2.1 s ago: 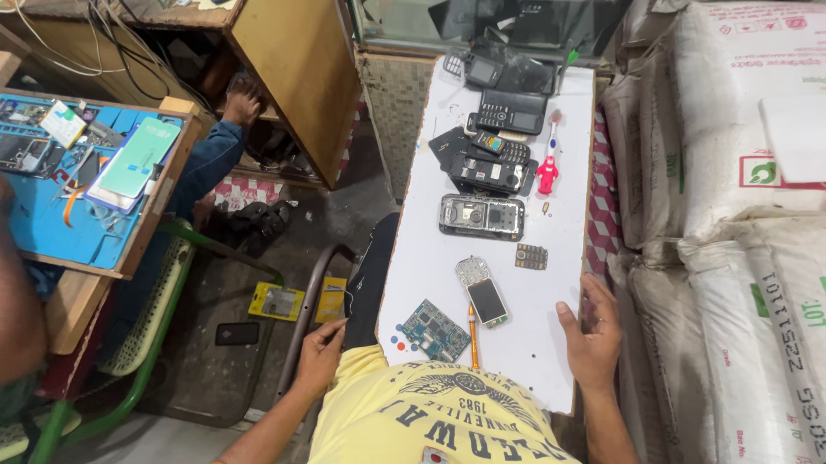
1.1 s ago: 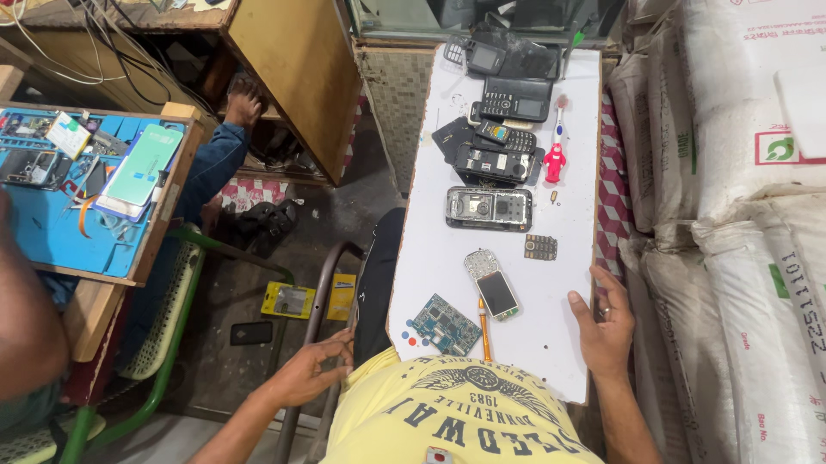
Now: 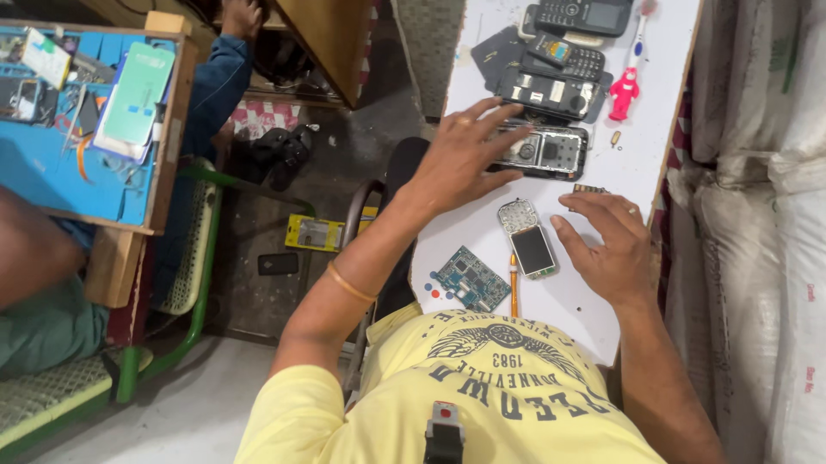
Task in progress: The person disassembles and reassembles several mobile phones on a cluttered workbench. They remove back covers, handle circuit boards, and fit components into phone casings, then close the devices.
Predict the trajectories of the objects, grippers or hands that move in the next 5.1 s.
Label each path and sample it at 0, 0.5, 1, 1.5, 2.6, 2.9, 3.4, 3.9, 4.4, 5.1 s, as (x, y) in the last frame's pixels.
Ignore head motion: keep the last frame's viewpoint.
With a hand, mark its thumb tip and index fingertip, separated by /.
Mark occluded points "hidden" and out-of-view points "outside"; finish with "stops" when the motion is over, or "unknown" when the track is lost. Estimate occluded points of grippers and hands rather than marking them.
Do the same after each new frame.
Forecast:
silver phone front cover with screen window: (539, 151) (539, 151) (539, 151) (558, 148) (437, 161) (416, 160) (449, 146) (456, 143) (508, 197) (532, 197)
grey phone inner frame: hidden hidden hidden (532, 152) (522, 149) (521, 160) (584, 173) (569, 201) (558, 180) (535, 185)
left hand: (517, 177)/(525, 131) (512, 171)/(511, 151) (531, 105)/(526, 81) (505, 179)/(507, 130) (419, 195)/(398, 154) (404, 191)/(379, 151) (399, 158)/(422, 169) (404, 136)/(432, 148) (459, 196)/(484, 188) (477, 192)/(500, 190)
right hand: (555, 220)/(563, 201) (557, 225)/(564, 208) (553, 232)/(560, 214) (557, 231)/(563, 215) (527, 187)/(544, 133) (528, 191)/(542, 144) (578, 211)/(601, 173) (566, 226)/(592, 197) (561, 207)/(585, 172) (520, 236)/(538, 185)

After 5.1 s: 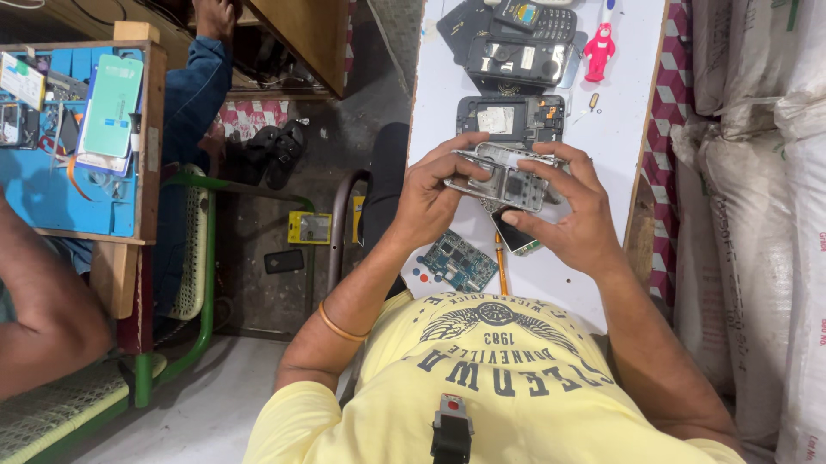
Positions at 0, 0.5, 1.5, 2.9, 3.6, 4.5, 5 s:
silver phone front cover with screen window: (498, 182) (572, 147) (620, 148) (525, 122) (503, 130) stops
grey phone inner frame: (519, 168) (519, 174) (470, 123) (497, 132) (497, 132) (506, 133) (506, 128)
left hand: (461, 179)/(484, 175) (478, 170)/(472, 129) (450, 149)/(433, 101) (456, 166)/(446, 134) (468, 160)/(464, 96) (467, 160)/(475, 99) (466, 154)/(470, 105)
right hand: (506, 221)/(521, 167) (596, 160)/(582, 140) (638, 169)/(649, 152) (553, 139)/(534, 134) (520, 169)/(518, 127) (533, 164)/(534, 123) (536, 154)/(537, 104)

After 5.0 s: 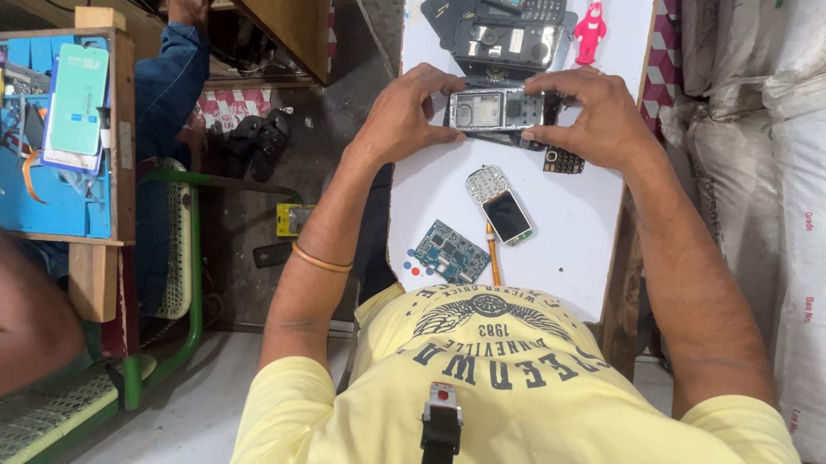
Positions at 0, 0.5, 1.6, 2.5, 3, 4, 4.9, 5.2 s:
silver phone front cover with screen window: (497, 111) (502, 107) (486, 128) (520, 103) stops
grey phone inner frame: (497, 113) (501, 111) (480, 132) (519, 106) stops
phone circuit board with screen and keypad contacts: (499, 205) (499, 205) (499, 205) (499, 205) (499, 205) (513, 173) (491, 171) (492, 173)
left hand: (458, 142)/(460, 91) (465, 130)/(465, 74) (455, 101)/(468, 75) (446, 171)/(444, 145) (430, 189)/(421, 164) unknown
right hand: (528, 139)/(528, 88) (532, 152)/(536, 97) (504, 186)/(510, 149) (545, 150)/(558, 110) (516, 258)/(536, 205) (525, 209)/(534, 165) (521, 180)/(544, 98) (519, 176)/(522, 141)

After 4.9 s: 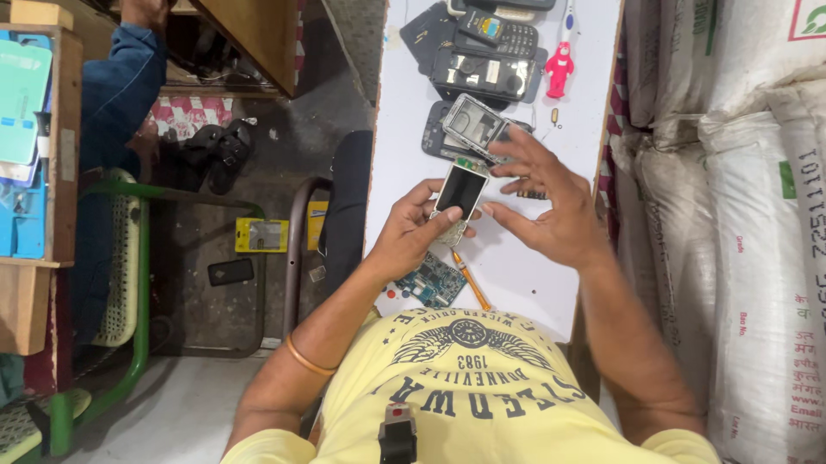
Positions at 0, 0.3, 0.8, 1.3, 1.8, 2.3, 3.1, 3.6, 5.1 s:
phone circuit board with screen and keypad contacts: (458, 202) (459, 204) (472, 209) (455, 167) (462, 177) (463, 174) (468, 181) (460, 179) (465, 161)
left hand: (458, 211)/(469, 192) (457, 214)/(465, 194) (463, 211)/(471, 211) (443, 180)/(455, 165) (450, 190)/(463, 168) (453, 199)/(457, 160) (459, 205)/(463, 172) (455, 197)/(456, 178) (459, 199)/(438, 136)
right hand: (488, 212)/(512, 134) (484, 204)/(488, 169) (491, 195)/(489, 170) (478, 207)/(475, 180) (479, 199)/(473, 188) (480, 199)/(473, 186) (469, 202)/(472, 199) (465, 206)/(465, 198) (475, 200)/(495, 158)

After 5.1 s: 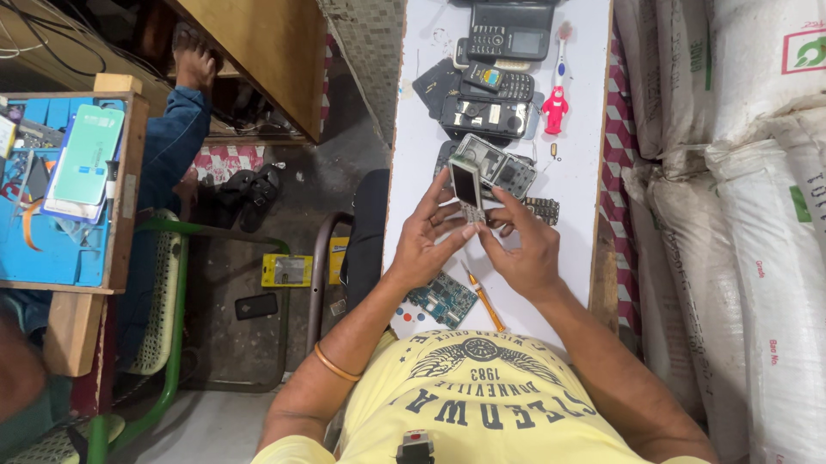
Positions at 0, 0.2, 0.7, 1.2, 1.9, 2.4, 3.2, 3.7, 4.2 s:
phone circuit board with screen and keypad contacts: (469, 195) (447, 199) (445, 205) (449, 208) (460, 211) (464, 208) (461, 213) stops
left hand: (465, 229)/(445, 174) (447, 211)/(450, 174) (428, 201)/(458, 183) (438, 211)/(461, 189) (453, 218)/(451, 199) (447, 220)/(451, 197) (447, 222)/(450, 203) (449, 228)/(452, 209) (446, 220)/(449, 208)
right hand: (479, 231)/(496, 192) (464, 242)/(481, 205) (455, 247)/(456, 230) (455, 252)/(460, 234) (474, 233)/(474, 209) (483, 225)/(477, 203) (481, 229)/(476, 210) (480, 226)/(472, 218) (480, 226)/(470, 215)

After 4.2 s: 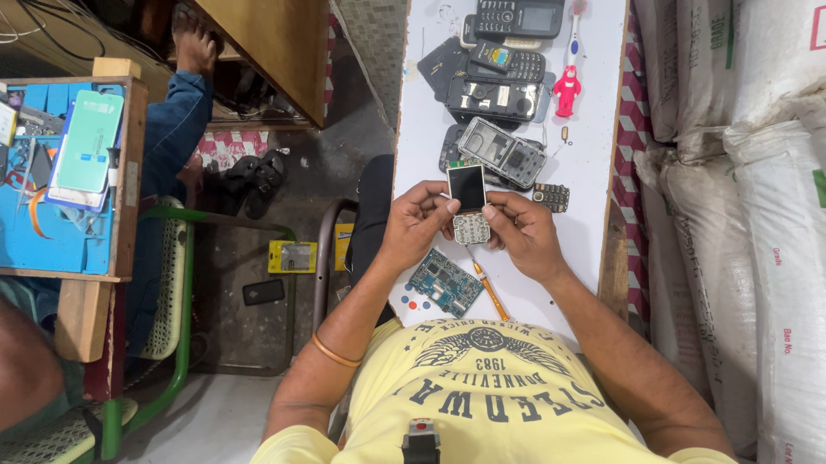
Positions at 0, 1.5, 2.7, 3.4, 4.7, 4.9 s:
left hand: (453, 206)/(457, 193) (462, 217)/(459, 197) (460, 214)/(456, 193) (460, 216)/(457, 195) (383, 140)/(376, 143) (378, 148)/(368, 147)
right hand: (490, 212)/(479, 200) (488, 218)/(481, 206) (477, 223)/(475, 211) (475, 223)/(475, 214) (480, 225)/(480, 212) (479, 228)/(480, 219)

